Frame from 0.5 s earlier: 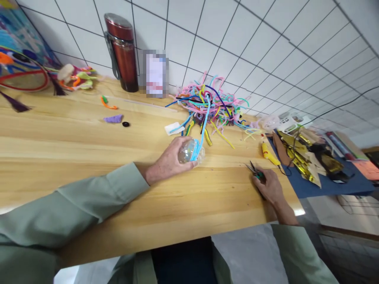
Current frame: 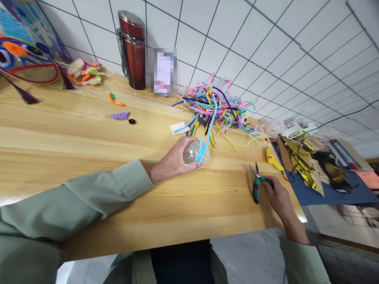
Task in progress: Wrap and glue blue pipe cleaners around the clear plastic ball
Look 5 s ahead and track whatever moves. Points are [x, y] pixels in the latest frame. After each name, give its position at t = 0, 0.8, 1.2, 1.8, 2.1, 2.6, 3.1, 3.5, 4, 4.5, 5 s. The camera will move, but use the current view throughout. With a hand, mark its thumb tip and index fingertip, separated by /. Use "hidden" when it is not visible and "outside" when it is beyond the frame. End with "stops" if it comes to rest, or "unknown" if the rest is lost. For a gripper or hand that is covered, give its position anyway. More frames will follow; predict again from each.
teal-handled needle-nose pliers: [259, 180] [220, 163] [218, 163] [218, 164] [218, 164] [218, 164] [218, 165] [218, 165] [219, 164] [229, 167] [240, 170]
right hand: [261, 180]/[261, 179] [227, 166]/[225, 161] [225, 166]/[222, 163] [226, 167]/[223, 164] [226, 167]/[223, 165] [226, 168]/[223, 164] [226, 168]/[223, 165] [227, 168]/[224, 164] [226, 167]/[223, 164] [238, 168]/[234, 165] [225, 158]/[223, 160]

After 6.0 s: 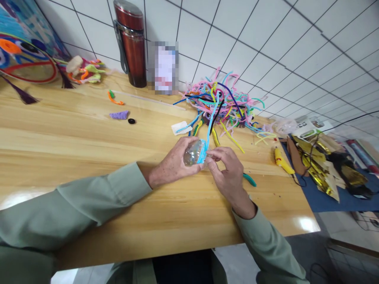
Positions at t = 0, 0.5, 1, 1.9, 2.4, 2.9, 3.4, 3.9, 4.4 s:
right hand: [209, 157]/[205, 155] [209, 158]/[205, 155] [208, 158]/[205, 156] [207, 158]/[205, 156] [207, 158]/[204, 157] [207, 159]/[205, 157] [207, 161]/[205, 154] [207, 164]/[206, 156] [207, 165]/[206, 157]

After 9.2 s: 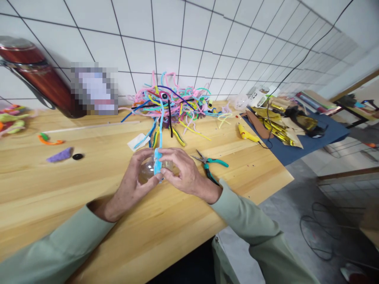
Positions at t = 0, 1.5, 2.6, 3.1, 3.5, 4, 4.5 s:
light blue pipe cleaner: [161, 140] [157, 143] [160, 145] [164, 144] [164, 142] [168, 136] [171, 131]
left hand: [160, 175]/[153, 153] [157, 170]/[154, 153] [163, 180]/[158, 159] [164, 180]/[157, 155] [163, 178]/[158, 156] stops

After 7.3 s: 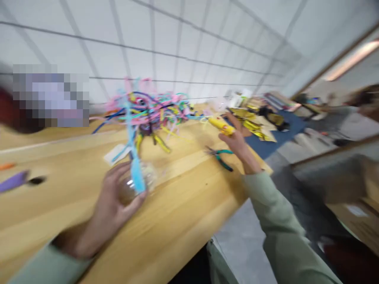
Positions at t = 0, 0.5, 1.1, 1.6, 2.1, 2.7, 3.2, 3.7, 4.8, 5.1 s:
light blue pipe cleaner: [131, 140] [136, 135] [131, 135] [128, 137] [131, 136] [131, 136] [123, 137] [128, 134] [133, 138] [127, 133]
yellow hot glue gun: [221, 126] [171, 164] [166, 171] [164, 173] [164, 172] stops
right hand: [218, 133]/[216, 132] [174, 170]/[176, 165] [171, 179]/[173, 174] [170, 180]/[174, 177] [171, 180]/[175, 176] [171, 178]/[176, 176] [172, 181]/[175, 175] [172, 179]/[176, 173] [171, 178]/[178, 175] [170, 179]/[179, 176]

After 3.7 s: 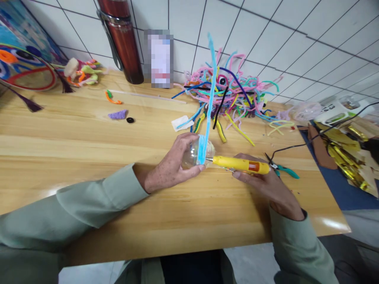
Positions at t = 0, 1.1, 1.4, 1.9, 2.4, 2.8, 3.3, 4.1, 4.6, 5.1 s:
light blue pipe cleaner: [210, 109] [211, 115] [210, 109] [209, 111] [209, 112] [208, 116] [215, 117] [235, 117] [255, 133] [256, 126]
yellow hot glue gun: [241, 165] [244, 162] [243, 162] [243, 162] [247, 162] [305, 140] [296, 154] [294, 159] stops
right hand: [231, 173]/[231, 168] [232, 171]/[234, 171] [230, 172]/[234, 172] [229, 171]/[234, 172] [235, 172]/[235, 170] [294, 150]/[293, 147] [283, 155]/[282, 148] [201, 158]/[204, 151] [205, 158]/[208, 157] [208, 156]/[207, 156]

